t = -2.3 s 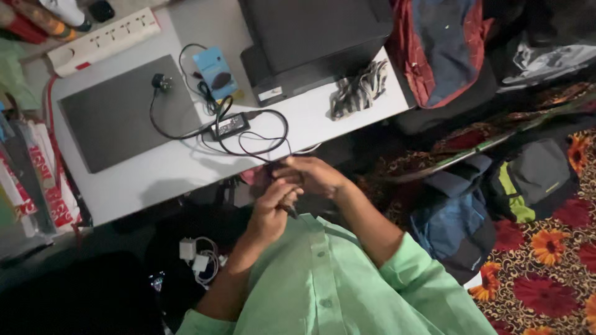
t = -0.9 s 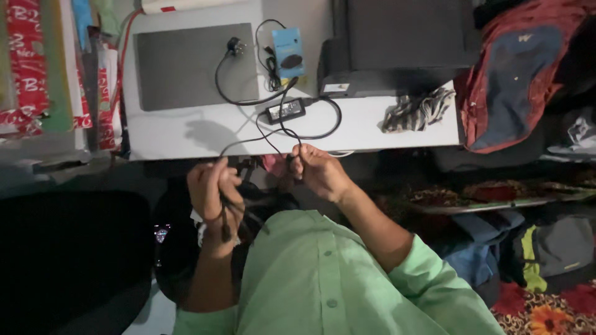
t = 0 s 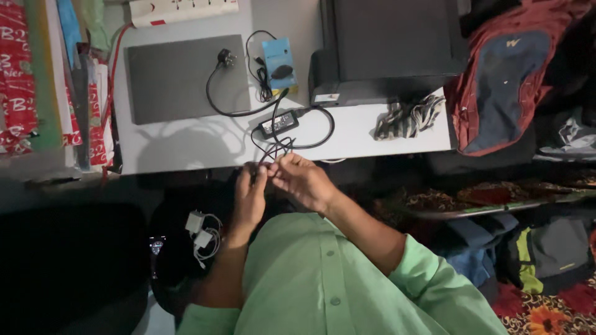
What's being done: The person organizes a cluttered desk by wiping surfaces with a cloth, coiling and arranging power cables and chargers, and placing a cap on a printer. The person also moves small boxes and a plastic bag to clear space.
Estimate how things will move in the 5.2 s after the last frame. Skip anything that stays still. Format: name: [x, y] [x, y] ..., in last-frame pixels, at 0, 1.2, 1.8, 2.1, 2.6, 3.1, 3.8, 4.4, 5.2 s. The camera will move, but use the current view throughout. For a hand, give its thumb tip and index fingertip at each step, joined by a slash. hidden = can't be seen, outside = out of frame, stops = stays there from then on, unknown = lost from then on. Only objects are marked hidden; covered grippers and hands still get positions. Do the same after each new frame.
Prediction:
black laptop charger with cable: [279, 126] [274, 120] [259, 119] [266, 127] [274, 127] [274, 130] [268, 145] [246, 77] outside
left hand: [263, 168]/[268, 167] [309, 151]/[304, 151] [278, 117]/[265, 136] [268, 127]/[270, 138] [264, 131]/[255, 120] [273, 132]/[264, 108] [287, 131]/[292, 114] [245, 92]/[248, 73] outside
right hand: [283, 162]/[278, 167] [316, 132]/[317, 127] [287, 157]/[307, 130] [285, 144]/[304, 121] [285, 134]/[292, 114] [280, 141]/[286, 118] [208, 78]/[193, 71] outside outside

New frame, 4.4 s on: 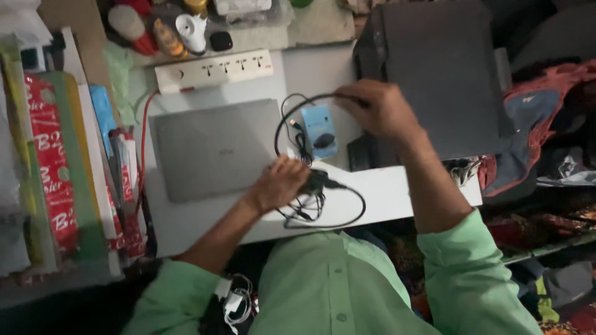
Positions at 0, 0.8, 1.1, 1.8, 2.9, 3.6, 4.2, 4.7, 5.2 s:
black laptop charger with cable: [314, 182] [301, 52] [301, 60] [295, 62] [294, 52] [298, 82] [297, 62] [299, 64] [297, 68]
left hand: [301, 185]/[307, 170] [288, 42]/[291, 24] [292, 55]/[292, 29] [267, 44]/[259, 29] [264, 3]/outside [313, 17]/outside [266, 25]/[279, 11] [274, 5]/outside [313, 40]/[322, 29]
right hand: [339, 103]/[340, 93] [323, 36]/[319, 20] [309, 49]/[311, 21] [278, 86]/[267, 63] [286, 67]/[282, 58] [311, 56]/[307, 57] [345, 35]/[333, 27] [329, 53]/[329, 43] [316, 71]/[315, 68]

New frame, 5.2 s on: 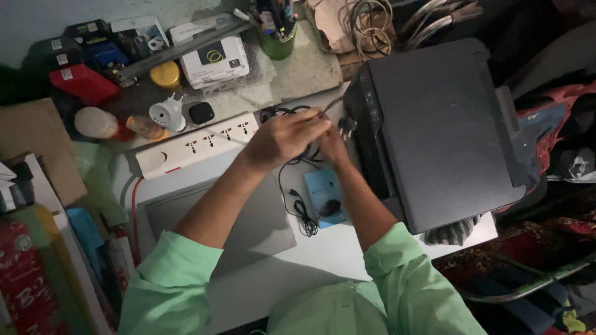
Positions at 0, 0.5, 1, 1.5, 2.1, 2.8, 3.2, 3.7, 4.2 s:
black laptop charger with cable: [291, 119] [294, 125] [290, 120] [288, 106] stops
left hand: [312, 133]/[321, 123] [278, 134]/[270, 120] [269, 136]/[259, 128] [284, 176]/[276, 168] [299, 209]/[291, 195] [359, 262]/[355, 249] [456, 316]/[458, 311] outside outside
right hand: [314, 128]/[312, 123] [334, 126]/[339, 119] [322, 146]/[328, 133] [308, 215]/[330, 178] [311, 214]/[325, 187] [373, 274]/[373, 274] outside outside outside

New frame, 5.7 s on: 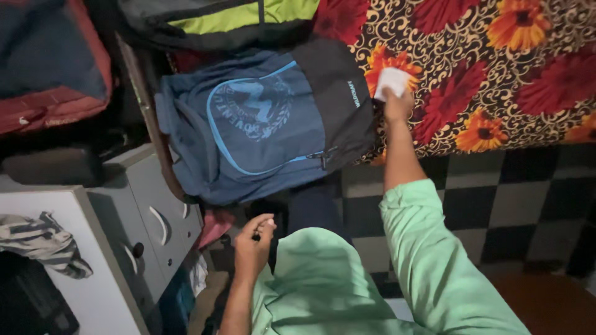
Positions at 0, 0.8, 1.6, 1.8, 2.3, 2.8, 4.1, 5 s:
folded white paper: [392, 84] outside outside outside outside hidden hidden hidden
left hand: [270, 224]/[269, 217] outside/[152, 326] outside outside outside outside outside outside
right hand: [383, 85]/[387, 81] outside/[143, 321] outside outside outside outside outside outside

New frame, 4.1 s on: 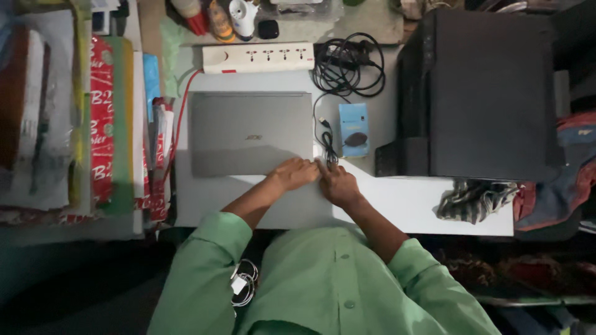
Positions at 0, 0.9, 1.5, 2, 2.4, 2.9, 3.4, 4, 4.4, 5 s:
grey Acer laptop: [251, 133] [255, 133] [218, 93] stops
white charger with red cable: [250, 290] [250, 290] [250, 290] [250, 290] [250, 290] [250, 290] [225, 272] [232, 275] [261, 282] [265, 176]
left hand: [310, 173]/[311, 171] [229, 156]/[200, 151] [240, 175]/[223, 165] [321, 249]/[347, 252] [275, 310]/[285, 303] [228, 288]/[218, 288] [227, 274]/[217, 268] [234, 280]/[231, 270] [248, 282]/[254, 278] [266, 183]/[259, 177]
right hand: [323, 181]/[318, 159] [316, 190]/[305, 161] [312, 182]/[310, 174] [322, 298]/[311, 267] [322, 299]/[317, 284] [260, 290]/[263, 280] [228, 275]/[235, 257] [235, 278]/[236, 270] [267, 286]/[257, 272] [272, 177]/[266, 171]

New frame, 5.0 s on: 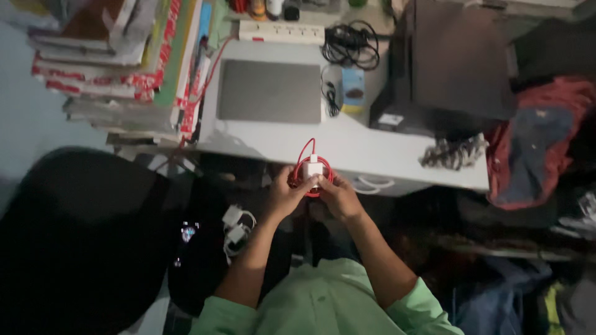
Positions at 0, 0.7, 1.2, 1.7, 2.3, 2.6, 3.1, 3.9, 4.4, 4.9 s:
white charger with red cable: [313, 173] [276, 30] [292, 24] [298, 18] [297, 21] [301, 20] [300, 18] [300, 15] [296, 16] [293, 9]
left hand: [314, 180]/[303, 173] [276, 33]/[276, 36] [292, 35]/[289, 40] [300, 25]/[296, 26] [298, 34]/[285, 35] [294, 25]/[299, 21] [290, 33]/[298, 22] [291, 30]/[299, 18] [291, 32]/[296, 19] [289, 33]/[278, 11]
right hand: [321, 175]/[312, 168] [286, 29]/[286, 19] [299, 18]/[298, 15] [304, 20]/[309, 14] [304, 28]/[306, 26] [307, 32]/[309, 20] [308, 29]/[311, 14] [311, 27]/[313, 25] [308, 35]/[309, 30] [307, 32]/[308, 23]

